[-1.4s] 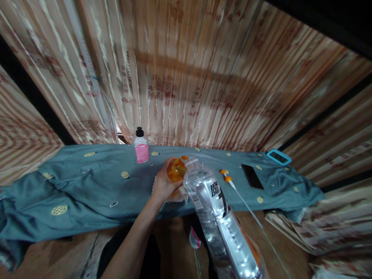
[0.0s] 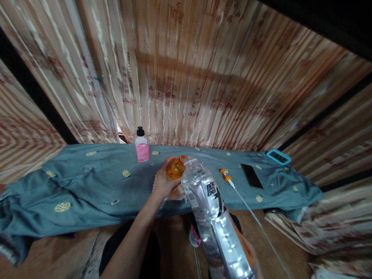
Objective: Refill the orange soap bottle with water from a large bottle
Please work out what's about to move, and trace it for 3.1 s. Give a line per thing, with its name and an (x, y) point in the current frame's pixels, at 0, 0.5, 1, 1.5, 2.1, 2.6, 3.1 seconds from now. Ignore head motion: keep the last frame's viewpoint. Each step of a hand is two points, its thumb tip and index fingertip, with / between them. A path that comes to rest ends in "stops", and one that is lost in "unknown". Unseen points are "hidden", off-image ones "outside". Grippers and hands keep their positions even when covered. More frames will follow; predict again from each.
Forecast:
left hand: (187, 176)/(177, 160) (186, 174)/(176, 161) (183, 169)/(181, 162) (182, 169)/(182, 164) (185, 170)/(186, 163) stops
right hand: (237, 231)/(220, 241) (236, 227)/(216, 233) (225, 229)/(222, 228) (233, 228)/(218, 234) (227, 236)/(215, 239) unknown

